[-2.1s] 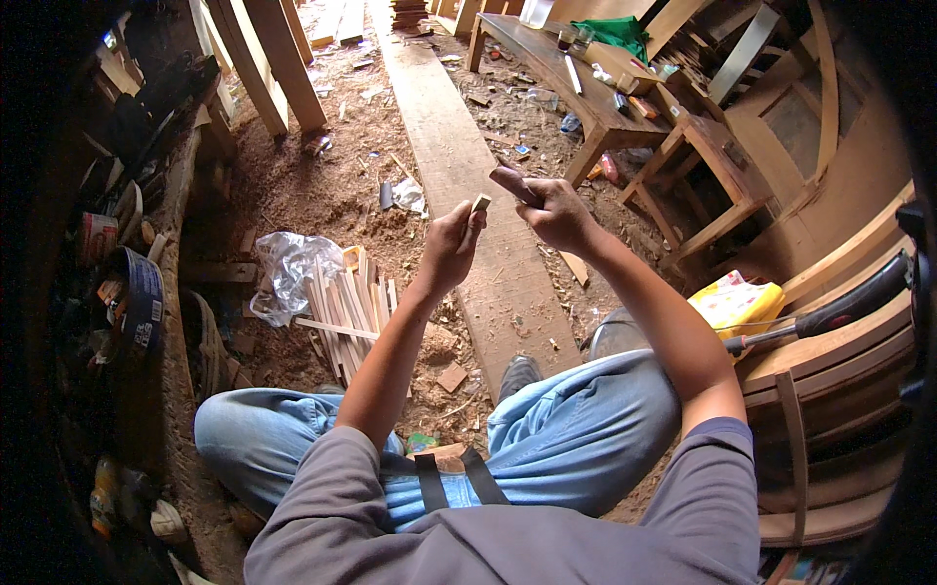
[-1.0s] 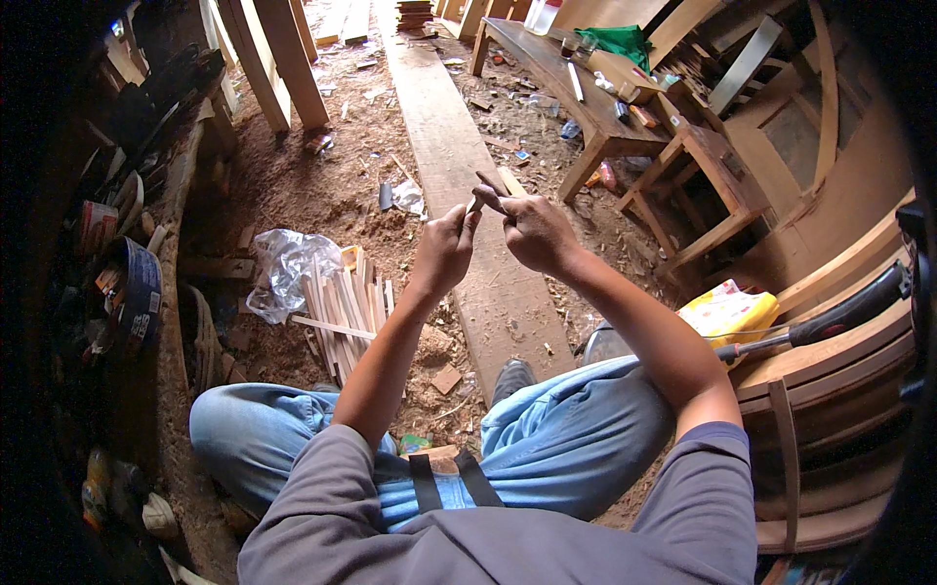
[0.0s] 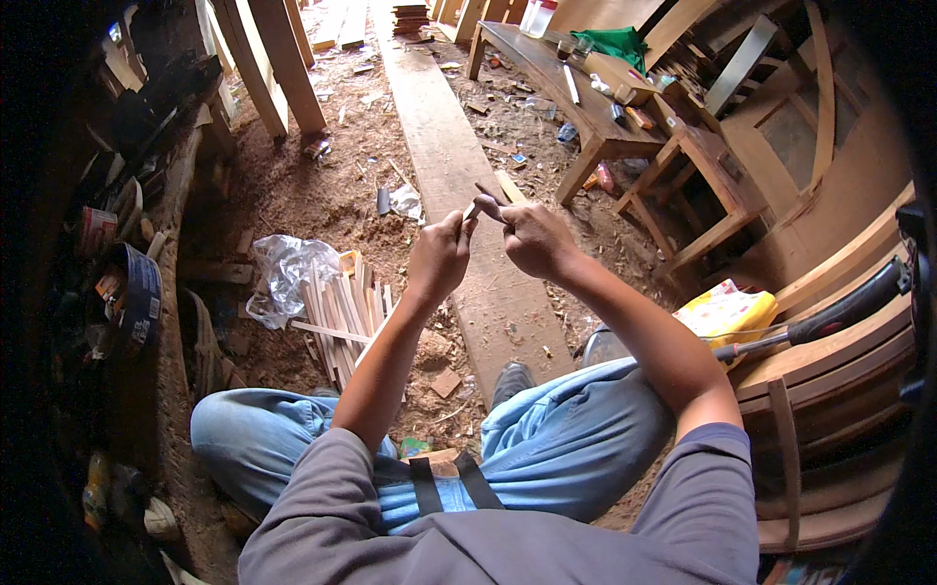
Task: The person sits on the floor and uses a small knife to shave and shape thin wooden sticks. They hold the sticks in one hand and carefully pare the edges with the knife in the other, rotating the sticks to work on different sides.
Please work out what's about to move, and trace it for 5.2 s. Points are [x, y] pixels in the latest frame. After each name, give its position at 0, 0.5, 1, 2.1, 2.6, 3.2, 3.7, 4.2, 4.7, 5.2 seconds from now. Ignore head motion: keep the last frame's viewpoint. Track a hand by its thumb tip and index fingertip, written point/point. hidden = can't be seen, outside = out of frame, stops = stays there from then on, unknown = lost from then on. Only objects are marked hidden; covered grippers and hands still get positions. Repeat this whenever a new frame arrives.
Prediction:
thin wooden stick: [427, 269] [411, 283] [406, 284] [407, 287] [403, 289] [394, 285] [397, 287] [388, 286] [393, 285] [468, 214]
small dark knife-like shaping tool: [493, 205] [495, 201] [497, 200] [498, 207] [496, 207] [488, 200] [489, 202] [484, 202] [486, 204] [511, 173]
right hand: [510, 226]/[505, 224] [513, 223]/[501, 216] [515, 229]/[501, 219] [516, 232]/[509, 228] [517, 232]/[506, 226] [515, 227]/[501, 218] [513, 228]/[503, 221] [511, 229]/[500, 222] [514, 229]/[502, 222] [518, 200]/[514, 198]

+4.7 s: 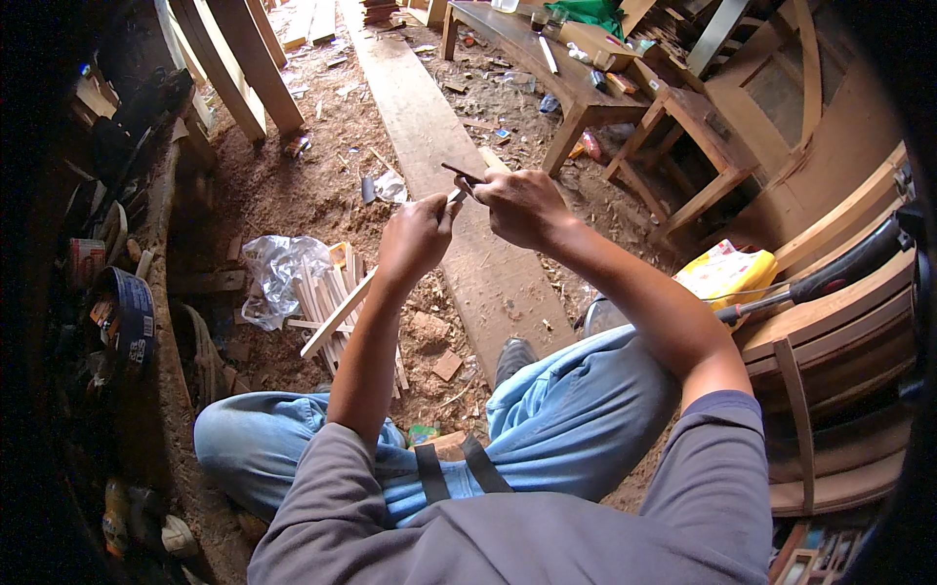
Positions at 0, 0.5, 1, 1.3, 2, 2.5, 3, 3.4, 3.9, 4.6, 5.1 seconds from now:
thin wooden stick: [381, 272] [448, 193] [421, 205] [422, 241] [425, 221] [487, 249] [488, 269] [475, 258] [465, 240] [459, 217] [418, 284]
small dark knife-like shaping tool: [467, 180] [489, 147] [472, 192] [484, 223] [484, 201] [501, 202] [515, 179] [514, 182] [510, 181] [484, 189] [491, 192]
left hand: [460, 207]/[450, 217] [461, 189]/[451, 202] [421, 190]/[442, 201] [325, 188]/[355, 180] [339, 203]/[354, 201] [509, 262]/[498, 242] [493, 274]/[490, 268] [482, 258]/[470, 247] [462, 211]/[469, 217] [465, 210]/[458, 222] [475, 217]/[463, 224]
right hand: [498, 202]/[485, 197] [499, 173]/[495, 171] [474, 215]/[466, 220] [486, 246]/[472, 238] [495, 229]/[466, 208] [518, 221]/[491, 206] [531, 199]/[507, 182] [529, 202]/[509, 187] [526, 201]/[513, 190] [498, 209]/[476, 189] [507, 216]/[486, 193]

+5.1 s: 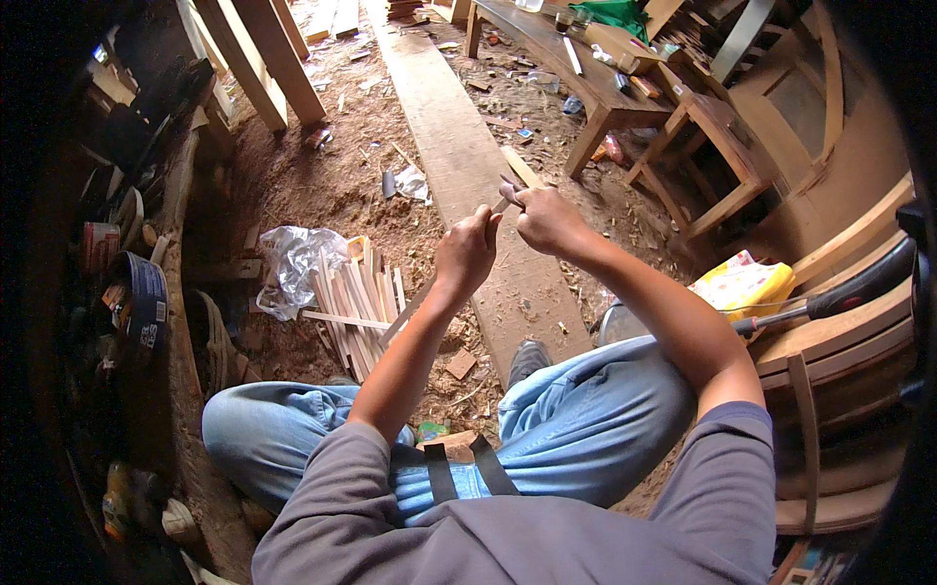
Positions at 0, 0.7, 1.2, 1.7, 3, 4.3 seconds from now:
thin wooden stick: [436, 281] [499, 212] [501, 210] [492, 206] [490, 199] [420, 271]
small dark knife-like shaping tool: [514, 192] [517, 191] [514, 189] [513, 187] [506, 170] [518, 179]
left hand: [496, 216]/[484, 222] [498, 209]/[496, 228] [496, 208]/[493, 230] [491, 205]/[490, 229] [486, 190]/[489, 219] [491, 199]/[484, 209]
right hand: [529, 216]/[508, 193] [528, 209]/[505, 192] [532, 212]/[508, 197] [534, 213]/[520, 206] [529, 197]/[522, 194] [530, 199]/[529, 203]

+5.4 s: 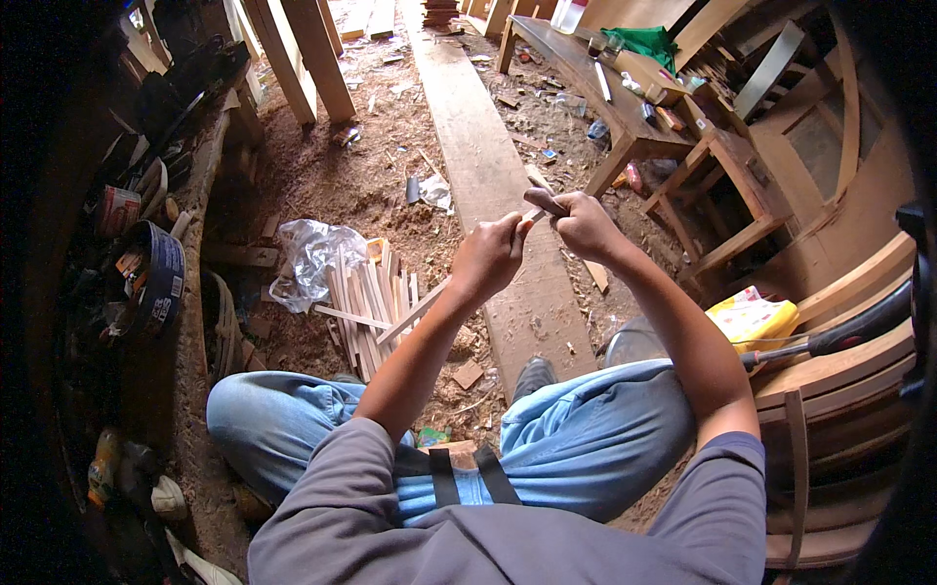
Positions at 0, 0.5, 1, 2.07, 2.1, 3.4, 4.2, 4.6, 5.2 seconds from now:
thin wooden stick: [451, 281] [447, 282] [444, 278] [449, 279] [449, 280] [451, 285] [454, 280] [513, 215] [512, 215]

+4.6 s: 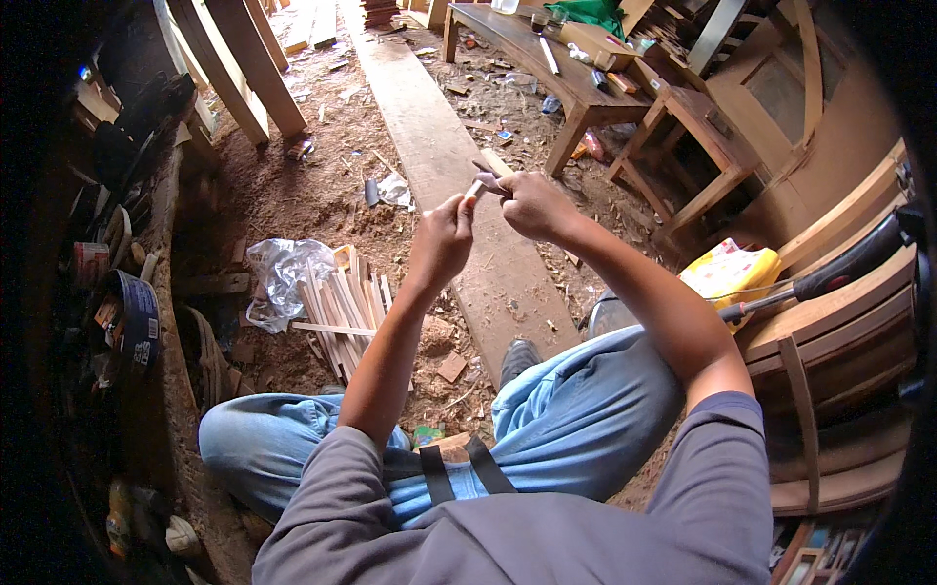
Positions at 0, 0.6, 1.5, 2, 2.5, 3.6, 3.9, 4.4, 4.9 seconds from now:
thin wooden stick: [466, 202] [464, 201] [402, 276] stops
right hand: [511, 207]/[493, 195] [510, 209]/[496, 197] [509, 203]/[486, 191] [514, 200]/[483, 184] [519, 198]/[488, 182] [514, 200]/[478, 181] [507, 198]/[471, 173] [508, 204]/[481, 178] [517, 204]/[492, 183]

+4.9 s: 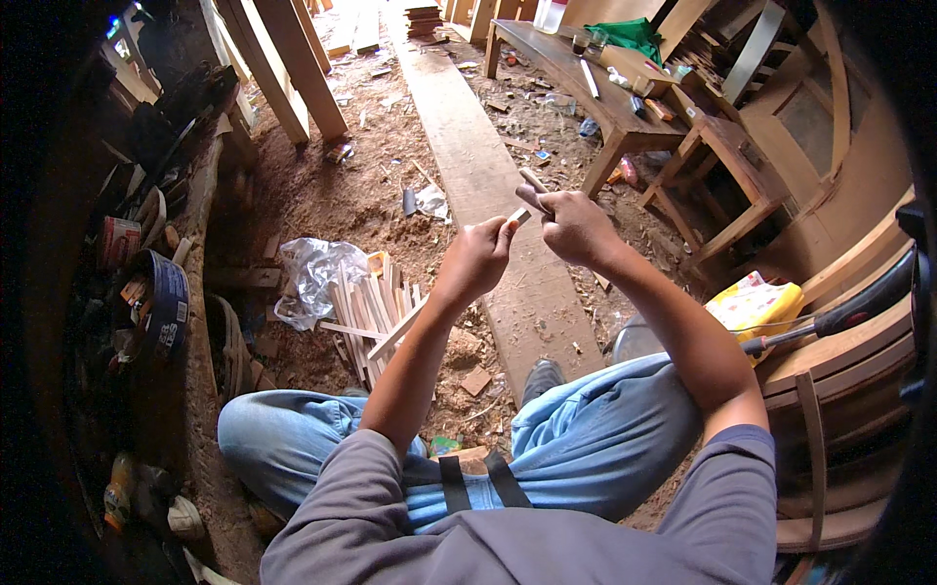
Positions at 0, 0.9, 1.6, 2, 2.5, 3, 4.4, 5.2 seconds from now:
small dark knife-like shaping tool: [534, 197] [534, 213] [538, 181] [533, 190] [531, 215] [536, 213] [533, 218] [526, 214]
right hand: [557, 226]/[534, 204] [550, 236]/[532, 221] [545, 207]/[528, 175] [536, 212]/[521, 183] [539, 232]/[529, 229] [547, 226]/[537, 220] [543, 240]/[538, 237] [546, 238]/[531, 235]

